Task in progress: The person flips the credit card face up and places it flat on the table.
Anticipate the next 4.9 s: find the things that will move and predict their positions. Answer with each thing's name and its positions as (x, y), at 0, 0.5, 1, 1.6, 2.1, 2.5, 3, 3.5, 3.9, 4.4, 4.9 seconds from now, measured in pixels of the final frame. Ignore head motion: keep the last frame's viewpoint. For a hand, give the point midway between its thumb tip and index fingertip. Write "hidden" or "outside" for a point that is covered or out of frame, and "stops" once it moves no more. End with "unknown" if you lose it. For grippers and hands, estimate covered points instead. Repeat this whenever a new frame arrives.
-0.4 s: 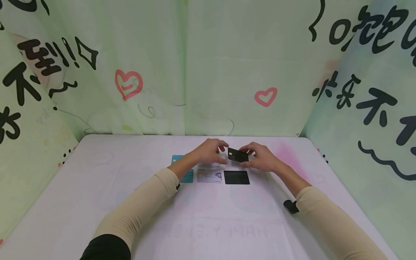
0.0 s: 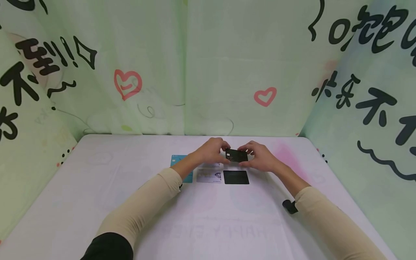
left hand: (235, 155) (234, 157) (232, 160) (231, 161) (231, 161) (231, 159) (232, 163) (233, 171) (233, 174) stops
right hand: (244, 157) (245, 158) (245, 160) (244, 161) (244, 160) (246, 158) (249, 162) (248, 173) stops

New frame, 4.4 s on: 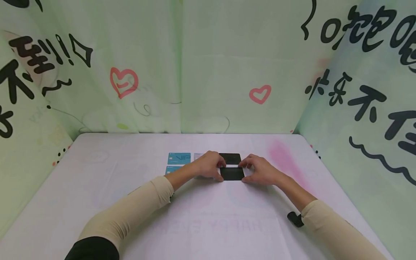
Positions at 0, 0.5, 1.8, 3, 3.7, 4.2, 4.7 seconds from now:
black VIP credit card: (232, 174) (232, 174) (234, 173) (244, 170) (250, 167) stops
right hand: (246, 172) (246, 173) (247, 173) (255, 167) (257, 161) (254, 161) (251, 164)

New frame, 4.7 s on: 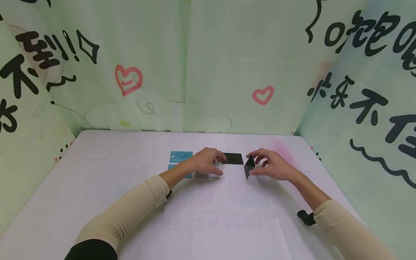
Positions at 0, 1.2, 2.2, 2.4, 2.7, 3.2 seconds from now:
black VIP credit card: (250, 167) (246, 167) (237, 169) stops
right hand: (253, 164) (249, 170) stops

